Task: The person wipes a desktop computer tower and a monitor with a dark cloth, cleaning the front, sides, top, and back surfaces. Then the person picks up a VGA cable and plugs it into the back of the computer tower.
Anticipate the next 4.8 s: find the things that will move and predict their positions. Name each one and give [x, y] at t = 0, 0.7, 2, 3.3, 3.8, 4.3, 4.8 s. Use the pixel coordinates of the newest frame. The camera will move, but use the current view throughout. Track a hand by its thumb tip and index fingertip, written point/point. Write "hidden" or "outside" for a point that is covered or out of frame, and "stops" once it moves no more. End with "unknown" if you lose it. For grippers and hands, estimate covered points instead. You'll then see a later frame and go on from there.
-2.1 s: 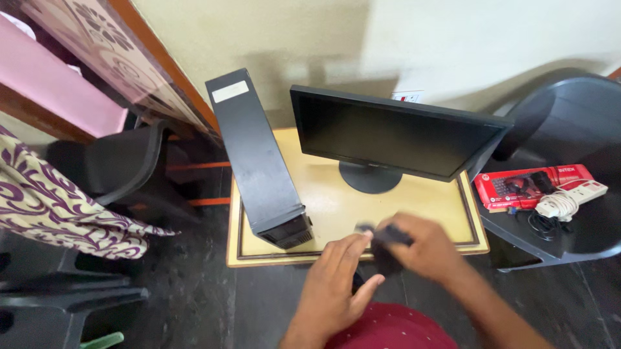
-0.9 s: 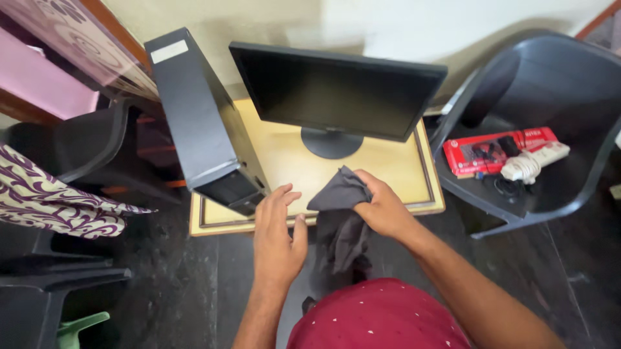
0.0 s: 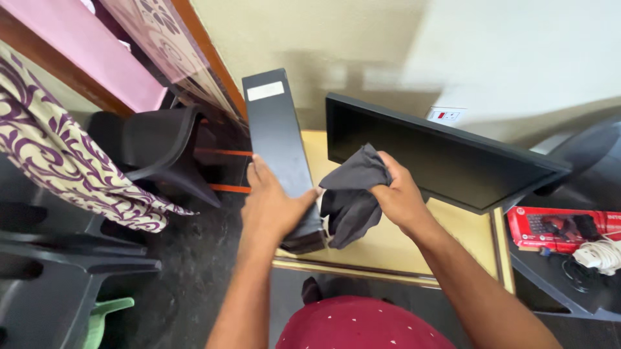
dark grey cloth: [351, 194] [335, 169] [306, 85] [336, 122] [337, 115] [338, 115] [337, 125]
left hand: [316, 193]/[249, 158] [307, 198]/[257, 139] [307, 206]/[251, 163] [306, 201]/[253, 159] [309, 200]/[254, 157] [309, 203]/[254, 161] [311, 202]/[255, 162]
right hand: [364, 181]/[359, 163] [344, 159]/[341, 139] [295, 103]/[281, 76] [327, 132]/[325, 127] [327, 124]/[322, 125] [327, 131]/[322, 133] [329, 150]/[324, 146]

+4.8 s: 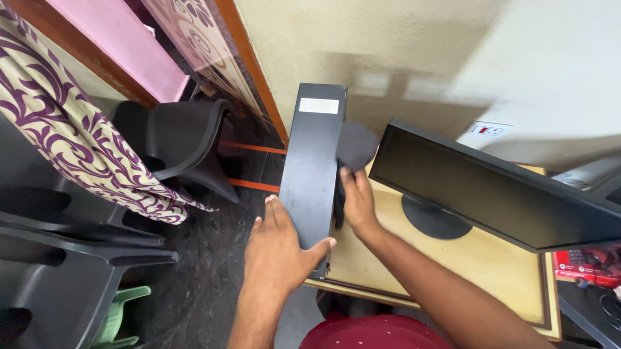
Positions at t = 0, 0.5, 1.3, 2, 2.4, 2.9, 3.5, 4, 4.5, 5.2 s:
dark grey cloth: [355, 150] [349, 190] [340, 215] [335, 199] [335, 214] [263, 201] [286, 237] [299, 240] [292, 202] [300, 185]
left hand: [329, 243]/[270, 197] [299, 231]/[268, 199] [268, 249]/[259, 208] [256, 248]/[253, 208] [252, 247]/[254, 209] [254, 259]/[264, 236] [240, 265]/[236, 242] [308, 271]/[302, 222] [286, 209]/[288, 190] [303, 152]/[306, 124]
right hand: [346, 177]/[340, 171] [338, 214]/[335, 204] [328, 236]/[325, 216] [323, 231]/[322, 211] [322, 230]/[317, 216] [286, 233]/[254, 197] [285, 280]/[285, 250] [316, 272]/[314, 229] [285, 254]/[288, 221] [258, 275]/[264, 250]

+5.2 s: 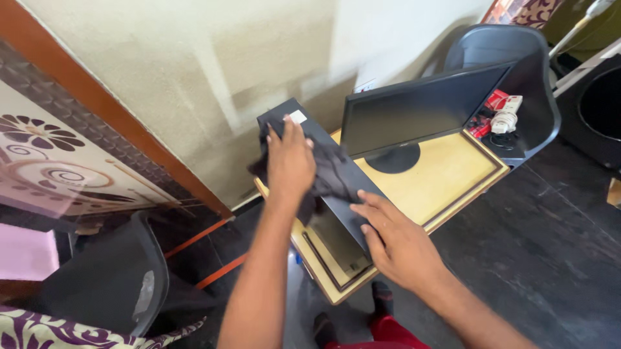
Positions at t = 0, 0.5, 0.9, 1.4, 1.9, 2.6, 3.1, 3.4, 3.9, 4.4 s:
dark grey cloth: [320, 170] [318, 182] [330, 154] [320, 172] [285, 127] [301, 171] [302, 184] [309, 201] [311, 204] [296, 182]
left hand: [309, 141]/[295, 121] [331, 170]/[334, 151] [322, 120]/[330, 111] [336, 193]/[329, 169] [299, 126]/[292, 112] [296, 163]/[283, 151] [301, 178]/[287, 165] [308, 194]/[296, 183] [303, 195]/[292, 186] [299, 182]/[287, 169]
right hand: [367, 229]/[356, 209] [359, 237]/[354, 221] [358, 203]/[364, 171] [350, 212]/[348, 194] [348, 211]/[348, 196] [336, 219]/[326, 179] [340, 206]/[326, 166] [340, 205]/[326, 165] [330, 207]/[318, 164] [320, 205]/[315, 163]

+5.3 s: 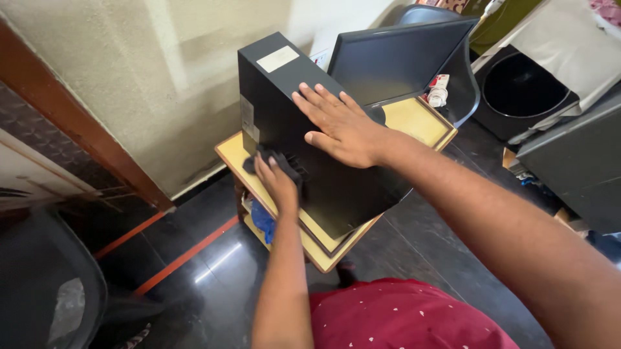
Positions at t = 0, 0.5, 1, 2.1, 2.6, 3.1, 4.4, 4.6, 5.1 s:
dark grey cloth: [279, 170] [335, 187] [340, 170] [406, 184] [343, 206] [330, 212] [319, 220] [341, 187] [332, 205]
left hand: [271, 157]/[257, 149] [349, 196]/[331, 175] [339, 166]/[314, 144] [409, 212]/[424, 184] [350, 168]/[358, 145] [344, 182]/[358, 151] [309, 191]/[353, 150] [309, 191]/[352, 149] [309, 198]/[353, 152]
right hand: [309, 138]/[296, 95] [319, 132]/[304, 101] [345, 141]/[328, 118] [390, 193]/[392, 174] [330, 229]/[341, 199] [319, 238]/[330, 202] [320, 241]/[330, 208] [328, 213]/[343, 185] [328, 215]/[338, 192]

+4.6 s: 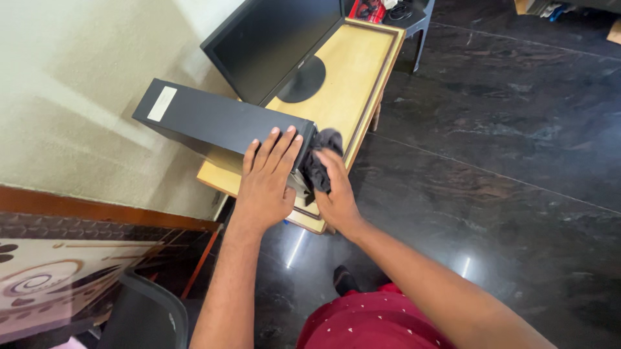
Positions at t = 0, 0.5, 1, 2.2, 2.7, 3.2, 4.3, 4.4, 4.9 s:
dark grey cloth: [322, 160] [331, 174] [337, 150] [284, 107] [281, 104] [277, 114] [220, 103] [208, 101] [186, 92]
black computer tower: [228, 131] [228, 131] [228, 131] [228, 131] [228, 131] [257, 55] [241, 94] [240, 95] [237, 103]
left hand: [283, 185]/[296, 137] [285, 191]/[297, 139] [308, 172]/[297, 138] [314, 124]/[279, 108] [310, 102]/[270, 89] [296, 103]/[255, 88] [276, 133]/[233, 115] [276, 134]/[234, 116] [277, 138]/[235, 122]
right hand: [323, 186]/[321, 158] [331, 184]/[332, 159] [342, 175]/[339, 142] [303, 120]/[286, 108] [291, 103]/[273, 105] [278, 117]/[262, 116] [213, 115]/[197, 108] [207, 115]/[190, 108] [164, 98]/[145, 92]

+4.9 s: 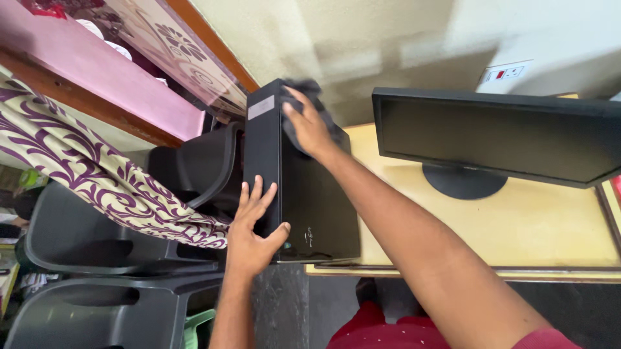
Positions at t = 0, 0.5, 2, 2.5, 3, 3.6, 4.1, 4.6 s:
dark grey cloth: [310, 116] [349, 170] [367, 227] [374, 242] [391, 270] [567, 260] [578, 242] [603, 239]
black computer tower: [294, 176] [293, 176] [324, 179] [334, 180] [341, 193] stops
black flat-screen monitor: [495, 136] [495, 136] [495, 136] [495, 136] [495, 136] [495, 136] [495, 136] [528, 182]
left hand: [286, 230]/[275, 187] [282, 231]/[271, 186] [336, 238]/[328, 191] [361, 242]/[351, 195] [365, 230]/[351, 197] [514, 244]/[519, 222] [566, 171]/[561, 135] [577, 148]/[554, 128]
right hand: [289, 108]/[287, 91] [336, 151]/[349, 144] [355, 231]/[361, 211] [371, 231]/[370, 211] [395, 267]/[392, 250] [585, 257]/[588, 236] [597, 235]/[586, 214] [620, 235]/[613, 214]

